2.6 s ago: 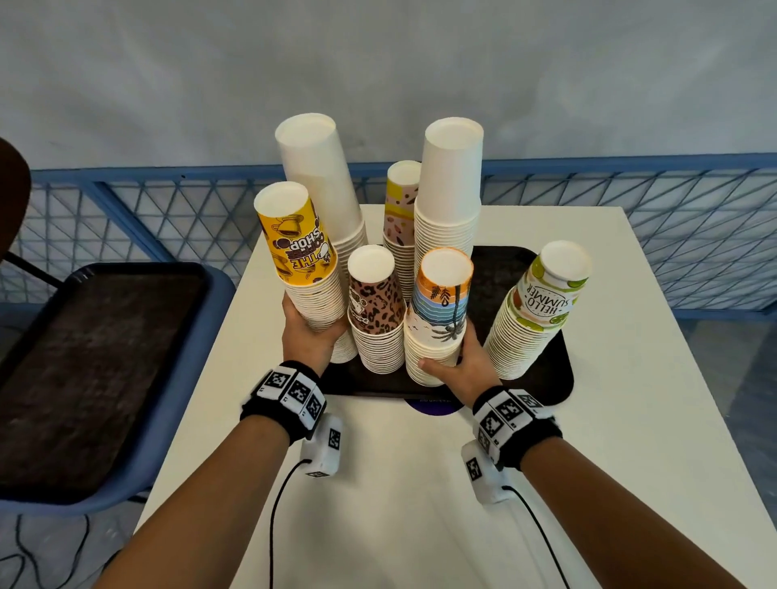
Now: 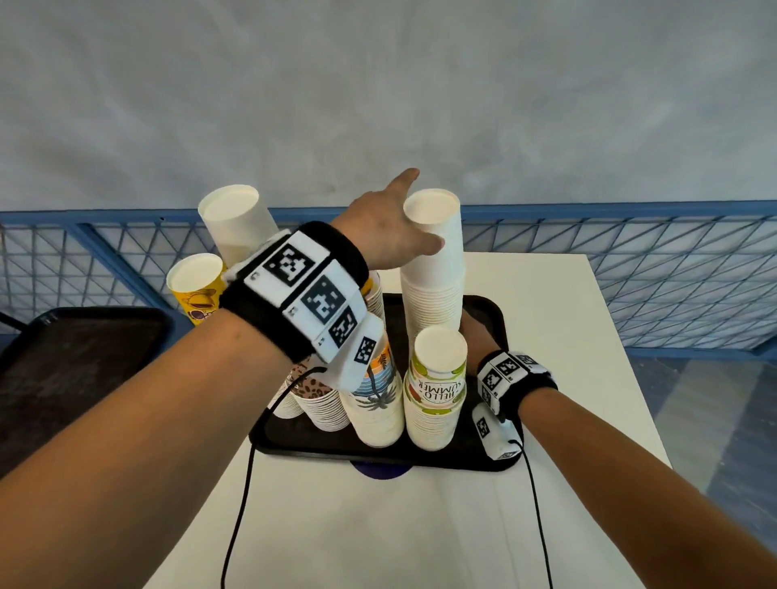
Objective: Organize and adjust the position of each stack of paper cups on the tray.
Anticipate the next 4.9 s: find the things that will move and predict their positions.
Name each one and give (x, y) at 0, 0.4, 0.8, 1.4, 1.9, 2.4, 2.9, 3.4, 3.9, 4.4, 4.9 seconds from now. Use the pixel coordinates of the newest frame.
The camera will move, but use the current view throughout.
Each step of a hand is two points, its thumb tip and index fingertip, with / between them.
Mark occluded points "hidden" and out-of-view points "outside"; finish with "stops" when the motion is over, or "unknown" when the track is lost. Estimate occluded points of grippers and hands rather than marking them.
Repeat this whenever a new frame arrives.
leopard-print cup stack: (316, 395) (316, 395) (316, 395) (316, 395) (316, 395) (316, 395) (316, 395) (316, 395) (300, 378) (323, 367) (376, 374)
beach-print cup stack: (374, 391) (377, 390) (383, 350) (385, 333) (367, 299) stops
green Hello Summer cup stack: (436, 389) (436, 389) (436, 389) (436, 389) (390, 400) (382, 379) (386, 360) (384, 361) (381, 361) (411, 364) (460, 359)
tall narrow white cup stack: (433, 279) (486, 273) (491, 264) (496, 265) (496, 265) (496, 262) (497, 248) (500, 239) stops
left hand: (440, 234)/(414, 164) (404, 374)/(403, 322) (388, 337)/(398, 289) (397, 371)/(413, 300) (400, 392)/(368, 325) (392, 370)/(358, 310) (394, 356)/(361, 296) (396, 355)/(362, 295) (320, 379)/(303, 334) (338, 360)/(306, 299) (392, 377)/(344, 310)
right hand: (430, 336)/(437, 311) (455, 349)/(486, 307) (459, 335)/(491, 299) (480, 411)/(462, 368) (414, 429)/(416, 378) (475, 325)/(518, 285) (465, 324)/(505, 290) (482, 331)/(524, 305) (368, 414)/(407, 342) (395, 398)/(427, 350) (438, 393)/(476, 349)

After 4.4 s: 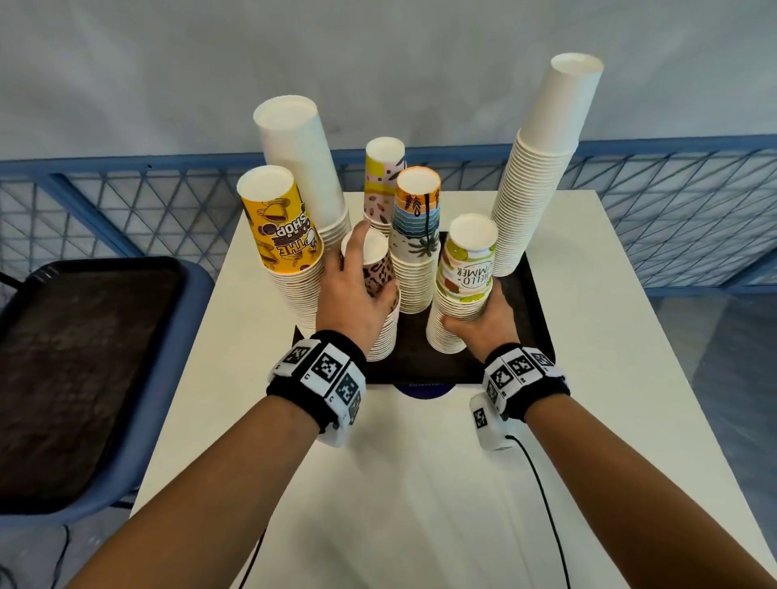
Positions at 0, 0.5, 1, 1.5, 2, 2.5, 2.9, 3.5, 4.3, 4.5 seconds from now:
yellow coffee-print cup stack: (295, 259) (295, 259) (295, 259) (331, 266) (372, 257) (372, 257) (372, 257) (373, 247) (367, 237) (367, 237)
leopard-print cup stack: (375, 291) (423, 298) (417, 300) (427, 302) (444, 304) (442, 298) (445, 297) (423, 308) (307, 300) (315, 289)
green Hello Summer cup stack: (461, 284) (505, 278) (521, 273) stops
left hand: (397, 280)/(363, 220) (454, 291)/(403, 229) (338, 294)/(261, 280) (365, 300)/(318, 269) (353, 318)/(311, 277) (351, 256)/(299, 226) (351, 241)/(300, 216) (387, 313)/(362, 271) (331, 324)/(296, 286) (340, 322)/(299, 279)
right hand: (443, 319)/(468, 275) (482, 314)/(515, 271) (438, 354)/(459, 332) (405, 330)/(442, 284) (419, 331)/(455, 297) (419, 325)/(454, 292) (417, 325)/(452, 291) (404, 344)/(430, 304) (348, 362)/(368, 319) (416, 355)/(439, 333)

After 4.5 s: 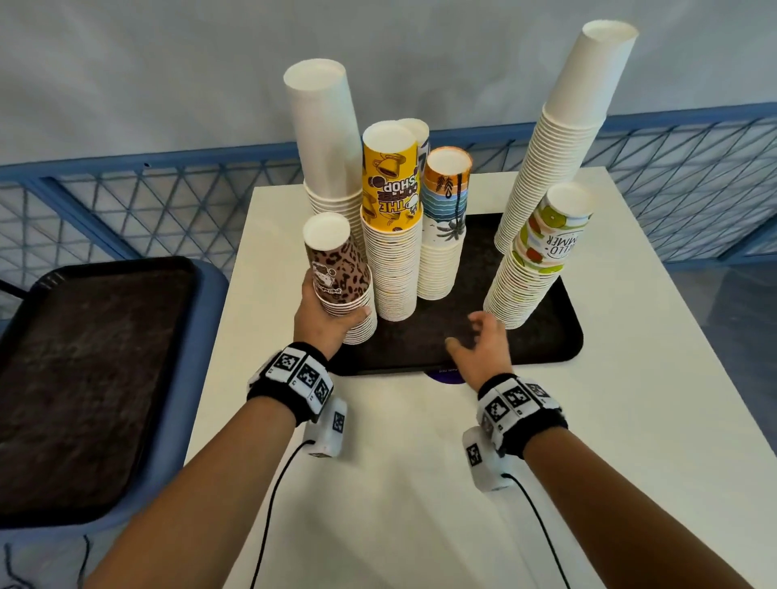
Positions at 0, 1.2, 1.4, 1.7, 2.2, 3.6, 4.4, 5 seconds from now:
yellow coffee-print cup stack: (393, 223) (393, 217) (396, 217) (397, 214) (419, 213) (464, 199) (465, 188) (495, 152)
beach-print cup stack: (443, 223) (443, 223) (443, 223) (456, 215) (493, 252) (409, 239) (401, 239) (401, 239)
green Hello Summer cup stack: (538, 256) (538, 256) (538, 256) (538, 256) (538, 256) (538, 256) (558, 249) (553, 251)
left hand: (370, 312)/(324, 271) (432, 280)/(372, 274) (434, 273)/(374, 272) (437, 265)/(372, 254) (450, 257)/(406, 238) (436, 274)/(386, 253) (488, 248)/(433, 230) (503, 212)/(460, 191)
right hand: (447, 341)/(467, 317) (507, 324)/(531, 315) (464, 306)/(476, 287) (422, 261)/(465, 219) (459, 306)/(483, 258) (524, 329)/(546, 301) (531, 284)/(563, 242) (527, 288)/(558, 246)

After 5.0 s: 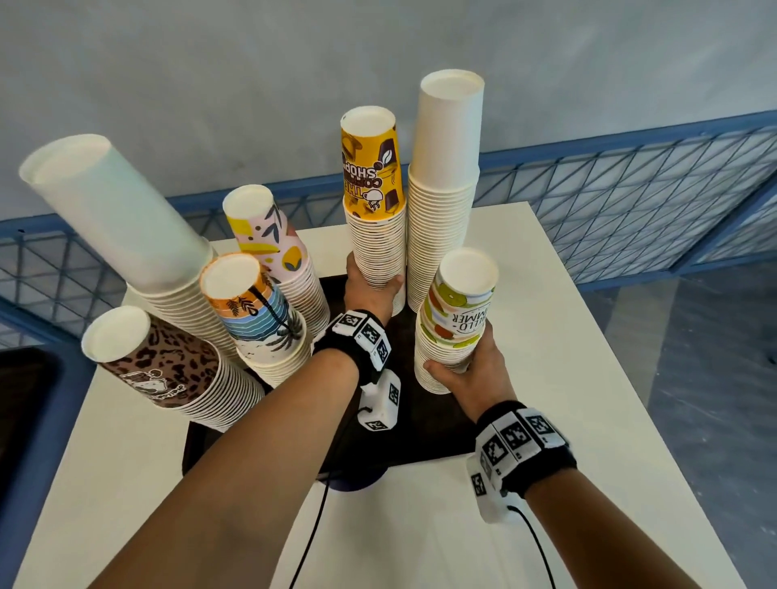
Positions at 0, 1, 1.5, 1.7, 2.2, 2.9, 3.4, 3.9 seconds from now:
beach-print cup stack: (261, 324) (276, 321) (278, 298) (278, 298) (306, 308) (440, 310) stops
green Hello Summer cup stack: (453, 321) (396, 359) (304, 384) (270, 394) (243, 398) (248, 376) (231, 377) (228, 364)
pink and yellow patterned cup stack: (279, 255) (279, 255) (279, 255) (279, 255) (279, 255) (279, 255) (279, 255) (247, 256)
left hand: (400, 274)/(355, 250) (309, 354)/(262, 336) (321, 395)/(300, 355) (325, 413)/(284, 366) (304, 411)/(261, 367) (310, 385)/(260, 348) (303, 391)/(262, 350) (301, 390)/(263, 347)
right hand: (426, 367)/(461, 312) (380, 405)/(407, 342) (298, 432)/(340, 364) (319, 408)/(338, 352) (302, 360)/(337, 300) (410, 403)/(450, 373) (302, 304)/(334, 271) (277, 287)/(304, 259)

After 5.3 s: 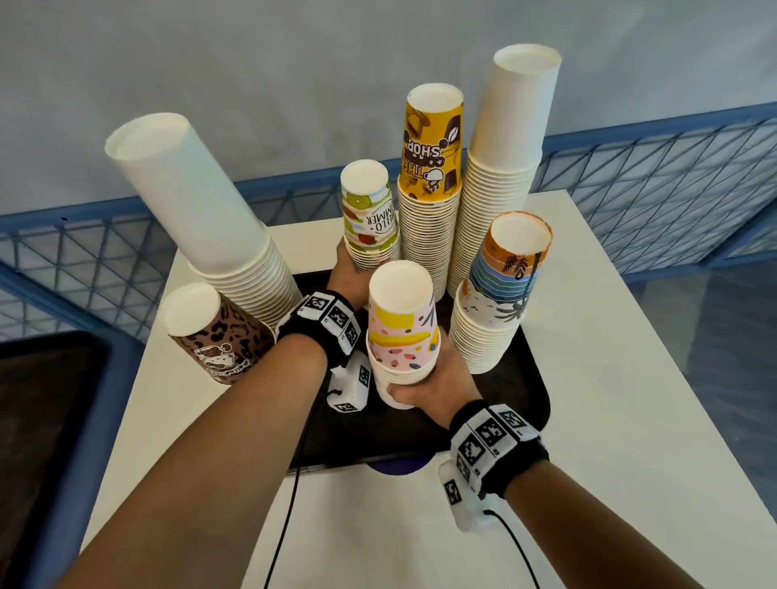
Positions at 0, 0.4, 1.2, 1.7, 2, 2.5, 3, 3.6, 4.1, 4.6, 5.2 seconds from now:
leopard-print cup stack: (221, 339) (221, 339) (219, 368) (251, 373) (251, 373) (251, 373) (251, 373) (342, 411) (295, 410) (210, 411) (216, 393)
pink and yellow patterned cup stack: (402, 335) (406, 338) (364, 345) (349, 317) (351, 311) (330, 289) (315, 274) stops
wide white cup stack: (209, 228) (209, 228) (209, 228) (209, 228) (209, 228) (199, 274) (212, 279) (279, 292) (275, 277) stops
right hand: (389, 392)/(408, 328) (387, 391)/(409, 325) (369, 378)/(395, 317) (357, 355)/(394, 300) (362, 357)/(395, 305) (337, 343)/(374, 296) (359, 402)/(358, 340) (360, 445)/(374, 368) (297, 459)/(329, 371) (312, 379)/(352, 320) (278, 358)/(331, 298)

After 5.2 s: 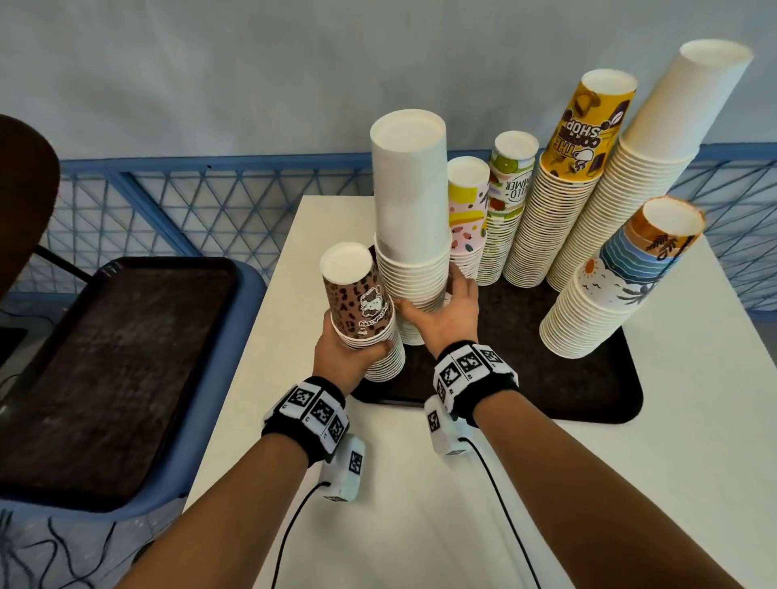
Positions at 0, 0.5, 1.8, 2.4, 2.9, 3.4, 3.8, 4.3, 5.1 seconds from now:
leopard-print cup stack: (362, 312) (366, 313) (360, 284) (375, 321) (391, 224) (405, 179) stops
pink and yellow patterned cup stack: (466, 223) (466, 223) (466, 223) (466, 223) (466, 223) (466, 223) (456, 221) (446, 203) (453, 201)
wide white cup stack: (412, 228) (413, 230) (507, 261) (527, 262) (534, 243) (538, 238) (539, 238) (539, 235) (409, 243)
left hand: (397, 345)/(357, 304) (401, 351)/(364, 307) (567, 202)/(564, 121) (404, 346)/(342, 288) (408, 261)/(365, 222) (399, 270)/(363, 245) (472, 280)/(434, 245) (463, 260)/(418, 243) (446, 311)/(394, 258)
right hand: (401, 301)/(451, 259) (394, 292)/(454, 246) (459, 317)/(521, 266) (487, 321)/(542, 262) (490, 304)/(545, 255) (492, 304)/(547, 255) (492, 306)/(544, 257) (491, 309)/(542, 252) (401, 324)/(440, 263)

